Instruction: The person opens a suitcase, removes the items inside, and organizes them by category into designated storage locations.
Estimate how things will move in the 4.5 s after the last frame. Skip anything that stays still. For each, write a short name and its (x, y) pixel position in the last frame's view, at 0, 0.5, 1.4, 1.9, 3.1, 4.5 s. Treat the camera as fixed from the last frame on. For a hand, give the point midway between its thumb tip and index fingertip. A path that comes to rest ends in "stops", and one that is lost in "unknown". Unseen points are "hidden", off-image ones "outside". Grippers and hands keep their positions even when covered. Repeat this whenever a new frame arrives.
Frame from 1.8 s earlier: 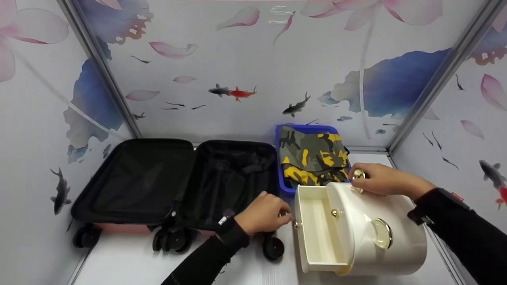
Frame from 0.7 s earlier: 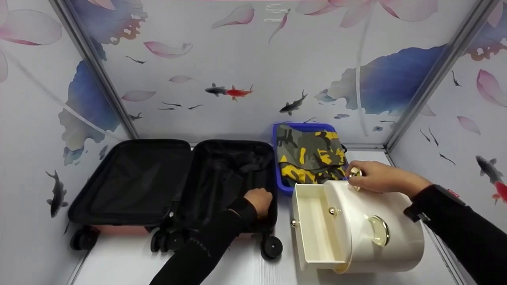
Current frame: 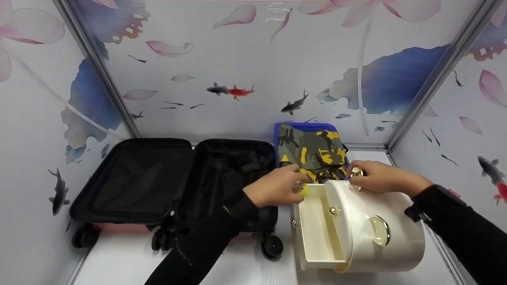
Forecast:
small round yellow jar: (303, 189) (322, 224) (313, 226) (313, 223) hidden hidden
left hand: (307, 191) (319, 225) (318, 216) (289, 206) (314, 227) (321, 235)

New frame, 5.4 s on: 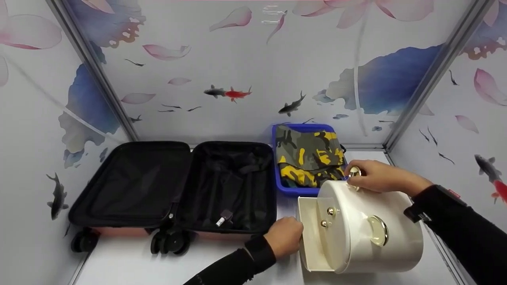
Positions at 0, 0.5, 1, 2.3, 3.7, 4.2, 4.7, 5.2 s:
left hand: (298, 236) (287, 235) (267, 202) (244, 199) (312, 236) (287, 220) (285, 230) (298, 234)

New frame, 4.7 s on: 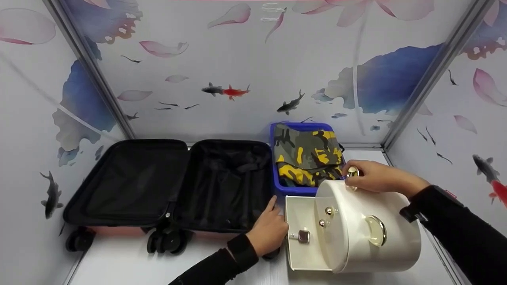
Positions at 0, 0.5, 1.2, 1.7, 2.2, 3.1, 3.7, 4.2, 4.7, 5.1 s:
cream cosmetic organizer with drawers and gold handles: (364, 226) (366, 226) (367, 226) (368, 226) (368, 226) (368, 226) (372, 226) (387, 225) (392, 216) (396, 201)
left hand: (283, 230) (296, 233) (313, 235) (319, 235) (277, 209) (252, 234) stops
right hand: (346, 181) (346, 180) (345, 180) (345, 180) (344, 180) (349, 178) (356, 184) (370, 178) (384, 172) (392, 170)

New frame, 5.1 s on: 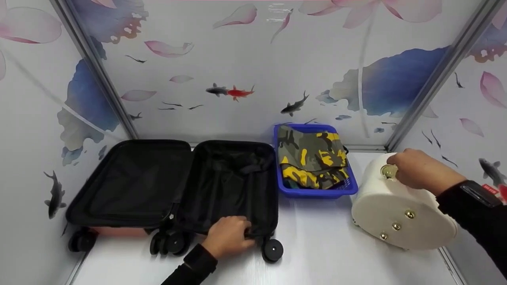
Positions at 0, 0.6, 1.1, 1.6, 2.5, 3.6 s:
cream cosmetic organizer with drawers and gold handles: (402, 204) (401, 190) (397, 181) (394, 179) (391, 174) (382, 151)
right hand: (398, 173) (398, 168) (396, 164) (391, 157) (399, 159) (386, 134)

